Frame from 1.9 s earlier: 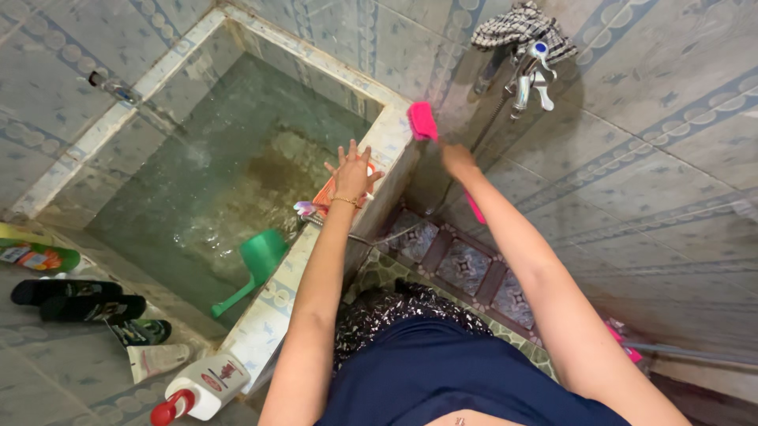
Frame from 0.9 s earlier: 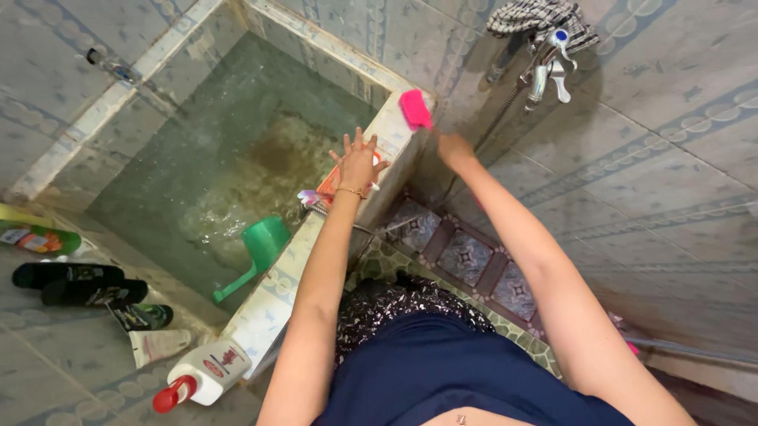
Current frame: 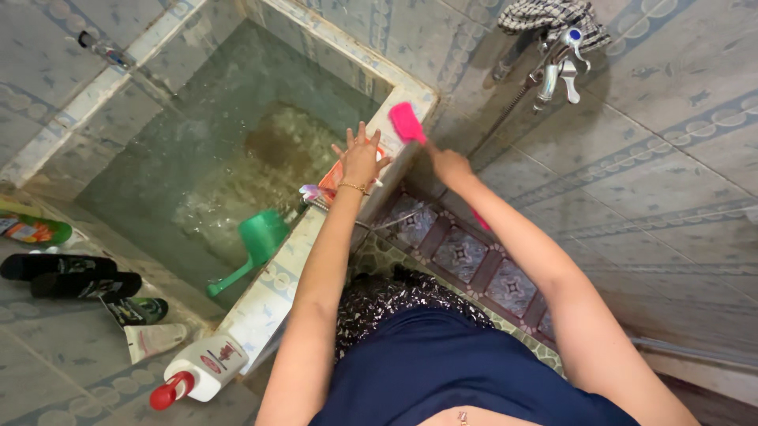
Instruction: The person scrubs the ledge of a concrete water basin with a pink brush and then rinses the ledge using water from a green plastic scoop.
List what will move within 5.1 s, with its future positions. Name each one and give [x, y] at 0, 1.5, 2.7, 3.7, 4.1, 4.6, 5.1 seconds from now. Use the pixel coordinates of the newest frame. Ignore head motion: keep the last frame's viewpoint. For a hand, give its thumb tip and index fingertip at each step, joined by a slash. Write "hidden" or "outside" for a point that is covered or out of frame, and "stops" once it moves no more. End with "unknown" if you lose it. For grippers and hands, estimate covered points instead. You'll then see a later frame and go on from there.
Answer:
pink long-handled scrub brush: [435, 155] [444, 145] [444, 169] [451, 159] [437, 197] [440, 189] [449, 166]
right hand: [439, 157]/[428, 141] [446, 148]/[441, 126] [441, 169]/[448, 147] [447, 155]/[452, 138] [434, 196]/[439, 175] [437, 188]/[442, 168] [445, 164]/[449, 145]

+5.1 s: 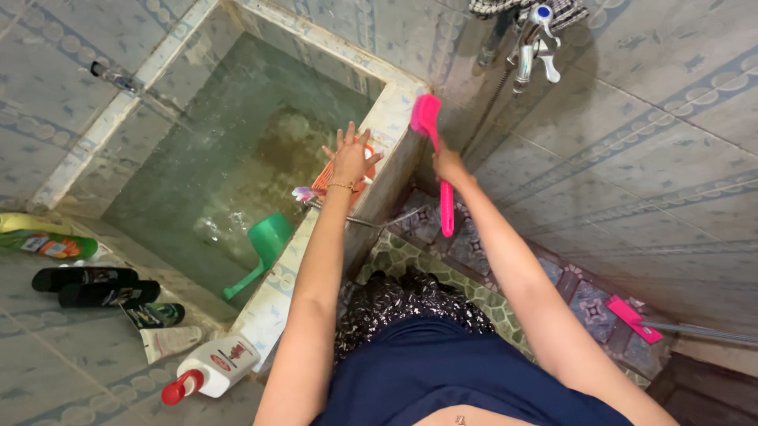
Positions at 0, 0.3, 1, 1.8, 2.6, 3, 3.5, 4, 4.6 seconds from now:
pink long-handled scrub brush: [439, 155] [428, 189] [441, 163] [436, 176] [441, 183] [440, 171] [434, 189] stops
right hand: [434, 153]/[438, 134] [424, 189]/[428, 168] [437, 162]/[442, 140] [429, 175]/[437, 154] [435, 182]/[434, 166] [433, 165]/[431, 162] [429, 186]/[425, 175] [428, 184]/[423, 173] [431, 189]/[427, 176]

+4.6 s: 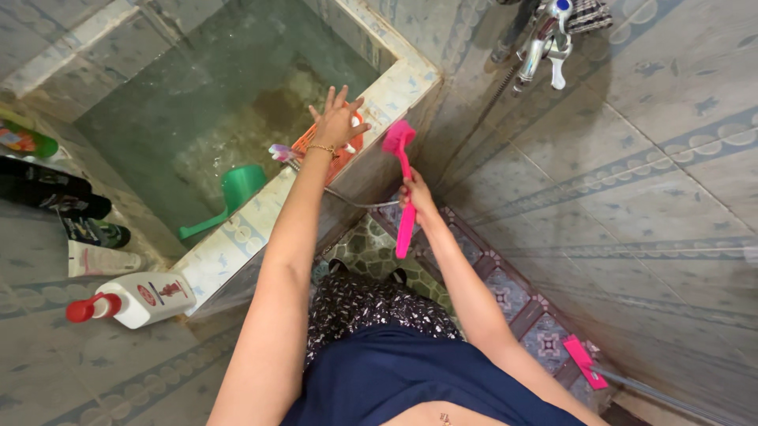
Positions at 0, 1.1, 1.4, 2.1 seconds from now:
right hand: [404, 178]/[405, 164] [392, 192]/[400, 173] [401, 178]/[408, 160] [401, 180]/[409, 161]

